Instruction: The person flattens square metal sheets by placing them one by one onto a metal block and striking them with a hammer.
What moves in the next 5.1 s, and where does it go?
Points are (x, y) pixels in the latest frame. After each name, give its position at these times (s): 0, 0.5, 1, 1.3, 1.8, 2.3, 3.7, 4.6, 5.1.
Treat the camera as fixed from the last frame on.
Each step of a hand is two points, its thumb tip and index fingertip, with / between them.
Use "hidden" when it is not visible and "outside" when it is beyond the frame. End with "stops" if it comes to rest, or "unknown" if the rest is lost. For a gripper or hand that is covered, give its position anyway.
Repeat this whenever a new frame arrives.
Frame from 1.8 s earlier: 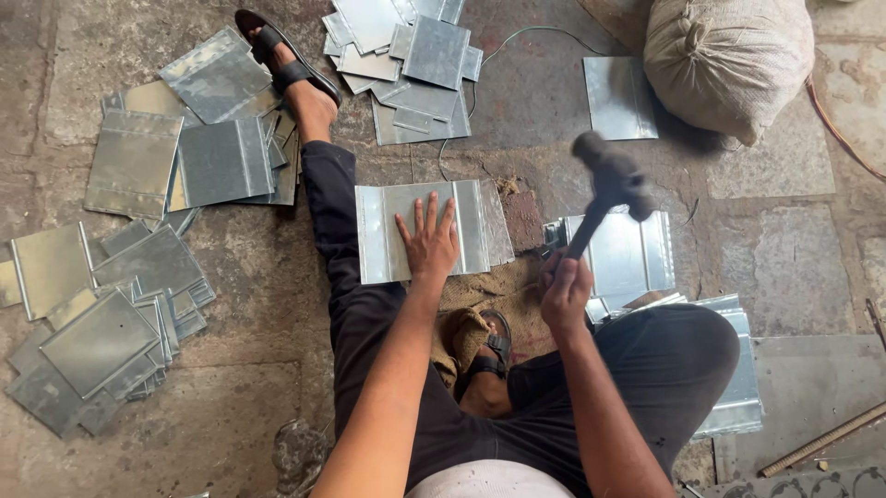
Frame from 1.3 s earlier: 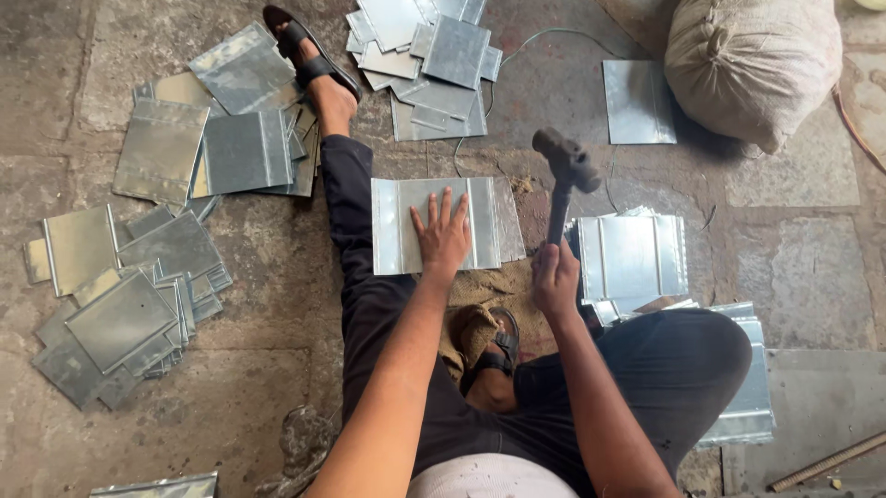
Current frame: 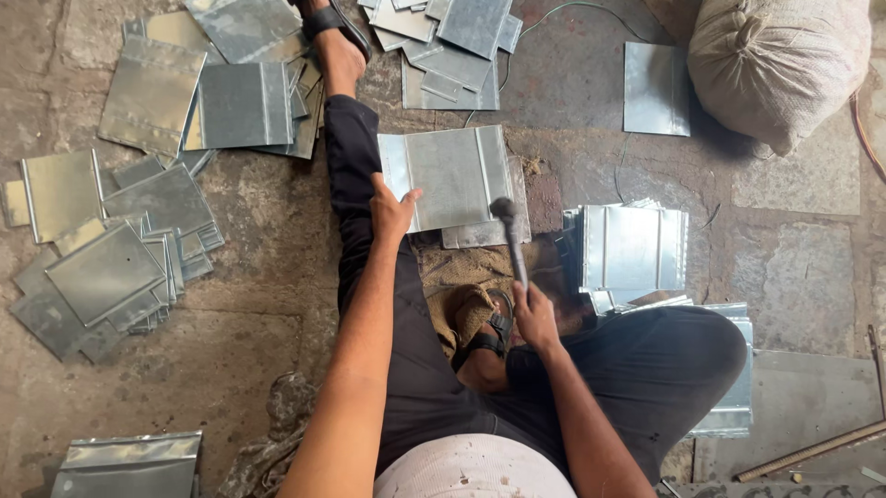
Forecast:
dark metal hammer: (514, 243) (788, 408) (660, 199) (653, 328) (797, 314) (601, 192) (780, 248) (603, 252) (801, 318)
square metal sheet with creased edges: (446, 178) (446, 177) (446, 174) (448, 179) (453, 177) (448, 186) (453, 196) (458, 197) (458, 203)
left hand: (418, 191)/(389, 183) (419, 185)/(391, 176) (417, 184)/(391, 175) (418, 187)/(391, 178) (423, 188)/(396, 180) (419, 196)/(389, 186) (420, 205)/(391, 197) (425, 207)/(398, 201) (426, 213)/(399, 208)
right hand: (520, 281)/(517, 296) (710, 387)/(671, 331) (629, 291)/(599, 286) (587, 308)/(576, 291) (687, 322)/(657, 289) (591, 273)/(568, 279) (685, 295)/(651, 277) (562, 269)/(556, 265) (693, 296)/(667, 267)

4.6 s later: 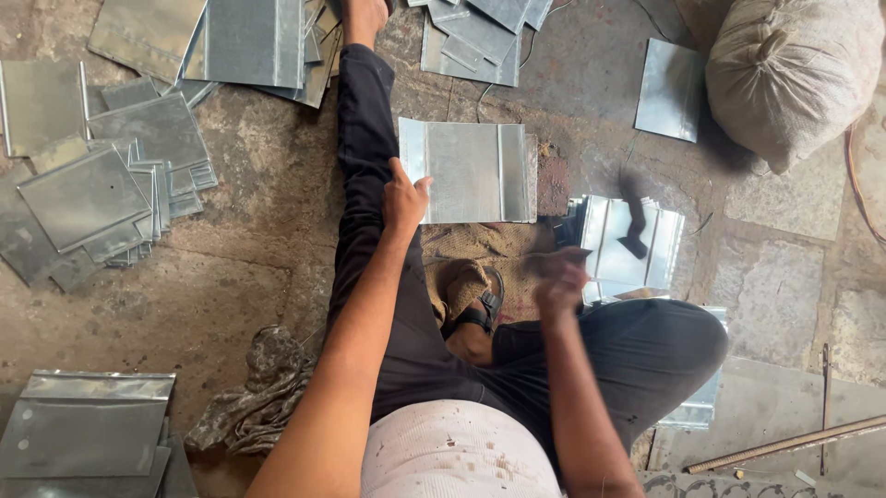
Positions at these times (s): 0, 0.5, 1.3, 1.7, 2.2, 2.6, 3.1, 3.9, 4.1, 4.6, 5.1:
dark metal hammer: (606, 242) (800, 321) (716, 325) (731, 188) (516, 195) (786, 371) (798, 205) (825, 348) (583, 212) (840, 313) (688, 150)
square metal sheet with creased edges: (462, 172) (462, 178) (468, 181) (470, 184) (471, 189) (473, 183) (473, 184) (470, 192) stops
left hand: (428, 178)/(401, 169) (428, 184)/(401, 176) (431, 185)/(404, 175) (434, 189)/(407, 177) (434, 190)/(406, 176) (437, 190)/(410, 178) (437, 193)/(410, 182) (433, 198)/(407, 188) stops
right hand: (566, 255)/(558, 250) (700, 292)/(676, 262) (608, 276)/(604, 258) (672, 256)/(648, 249) (523, 233)/(520, 242) (678, 306)/(665, 272) (730, 247)/(688, 228) (710, 294)/(699, 256) (557, 242)/(540, 235) (729, 299)/(717, 256) (650, 224)/(625, 216)

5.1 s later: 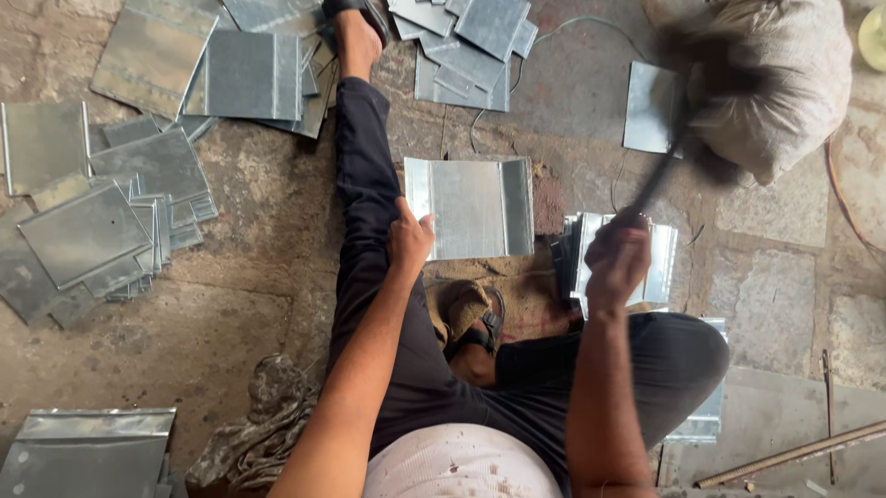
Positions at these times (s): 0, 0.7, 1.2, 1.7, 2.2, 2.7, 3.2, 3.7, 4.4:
dark metal hammer: (670, 156) (605, 144) (539, 173) (671, 310) (706, 258) (563, 217) (516, 248) (509, 236) (543, 204)
square metal sheet with creased edges: (468, 209) (467, 210) (467, 202) (463, 185) (459, 172) (457, 172) (456, 170) (452, 180) (456, 180)
left hand: (430, 215)/(406, 205) (431, 214)/(407, 207) (426, 210)/(401, 198) (427, 190)/(406, 177) (420, 177)/(398, 160) (419, 179)/(395, 161) (418, 173)/(391, 153) (415, 184)/(393, 168) (417, 184)/(397, 172)
right hand: (639, 227)/(616, 221) (588, 211)/(570, 220) (545, 229)/(535, 240) (600, 298)/(588, 279) (644, 305)/(616, 296) (565, 277)/(549, 287) (530, 288)/(526, 299) (523, 268)/(519, 279) (543, 260)/(531, 274)

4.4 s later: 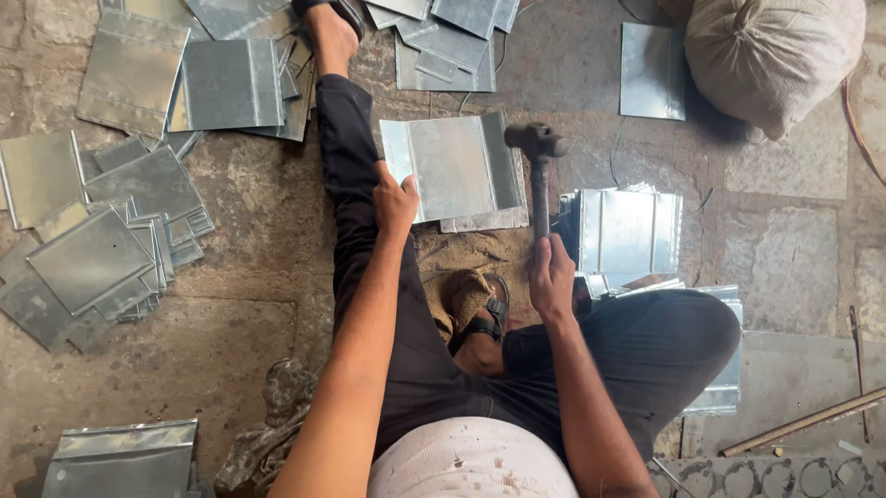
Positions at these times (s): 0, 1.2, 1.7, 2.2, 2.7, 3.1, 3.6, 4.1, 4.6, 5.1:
dark metal hammer: (539, 187) (519, 210) (539, 200) (516, 184) (537, 167) (547, 190) (583, 232) (588, 239) (604, 249) (594, 247)
square metal sheet with creased edges: (450, 167) (449, 155) (454, 165) (453, 174) (453, 168) (451, 162) (510, 185) (503, 199) (520, 214) (511, 199)
left hand: (410, 175)/(389, 164) (411, 162)/(390, 151) (416, 170)/(391, 156) (415, 179)/(391, 165) (411, 173)/(390, 164) (410, 171)/(390, 164) (459, 200)/(472, 194) (479, 245)/(476, 211) (482, 264)/(505, 231) (520, 212)/(506, 190)
right hand: (542, 245)/(531, 260) (529, 247)/(526, 264) (546, 244)/(535, 263) (531, 220)/(528, 232) (539, 226)/(528, 242) (557, 237)/(540, 254) (589, 247)/(565, 266) (566, 258)/(562, 270) (584, 248)/(577, 267) (580, 257)/(572, 270)

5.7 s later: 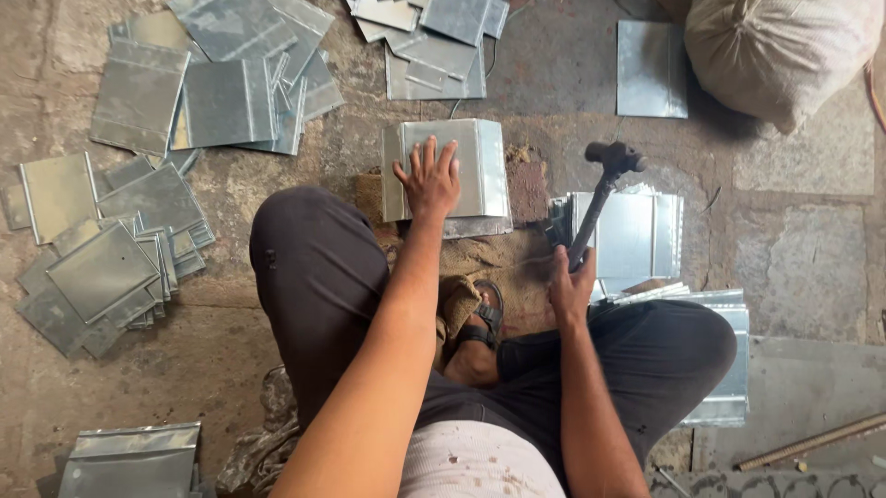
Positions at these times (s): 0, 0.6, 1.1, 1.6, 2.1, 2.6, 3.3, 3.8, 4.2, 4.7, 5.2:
dark metal hammer: (595, 205) (694, 238) (513, 232) (554, 252) (756, 386) (731, 187) (762, 225) (556, 182) (692, 293) (794, 277) (617, 141)
square metal sheet with creased edges: (444, 170) (449, 167) (448, 170) (454, 170) (455, 169) (457, 171) (457, 183) (454, 183) (458, 191) stops
left hand: (455, 163)/(450, 140) (458, 157)/(453, 132) (456, 158)/(452, 133) (462, 161)/(459, 136) (462, 161)/(459, 136) (465, 165)/(464, 142) (464, 178)/(463, 154) (464, 182)/(462, 157) (466, 187)/(464, 163) stops
right hand: (558, 249)/(562, 256) (647, 289)/(608, 274) (520, 269)/(518, 282) (543, 282)/(532, 279) (669, 349)/(649, 291) (658, 269)/(621, 263) (661, 291)/(627, 271) (562, 249)/(545, 266) (605, 280)/(586, 260) (695, 287)/(662, 252) (614, 227)/(589, 238)

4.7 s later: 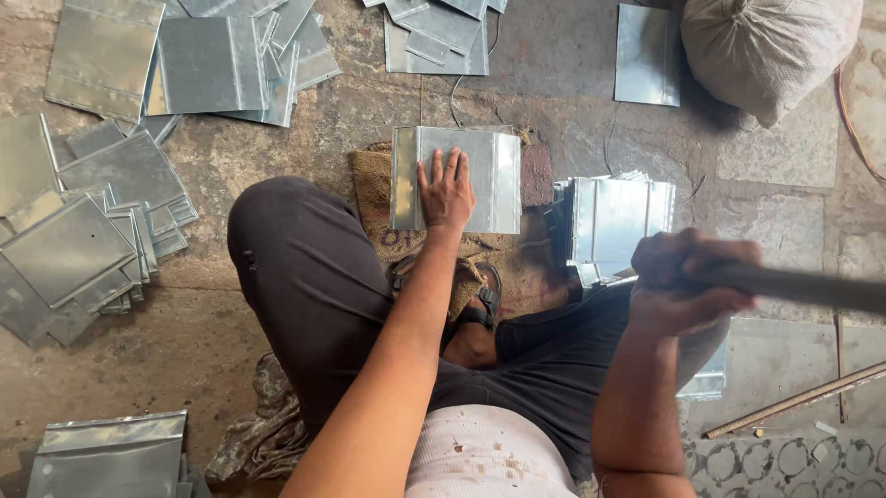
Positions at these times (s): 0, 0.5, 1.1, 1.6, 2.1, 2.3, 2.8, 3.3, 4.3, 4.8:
dark metal hammer: (817, 290) (637, 142) (562, 140) (516, 171) (530, 151) (603, 138) (567, 158) (562, 209) (552, 217) (548, 235)
square metal sheet with creased edges: (455, 180) (454, 182) (454, 177) (454, 174) (458, 174) (457, 166) (456, 158) (454, 153) (445, 175) (447, 204)
left hand: (464, 178)/(461, 152) (464, 180)/(460, 152) (465, 177)/(459, 148) (468, 176)/(460, 146) (468, 179)/(462, 147) (468, 171)/(462, 140) (465, 160)/(461, 129) (460, 151)/(456, 122) (462, 180)/(444, 146) (476, 237)/(483, 177)
right hand: (719, 295)/(683, 258) (628, 228)/(599, 237) (569, 201)/(552, 222) (541, 204)/(530, 213) (547, 193)/(537, 213) (577, 208)/(558, 225) (549, 216)/(536, 226) (547, 250)/(538, 265) (545, 253)/(532, 275) (548, 256)/(528, 279)

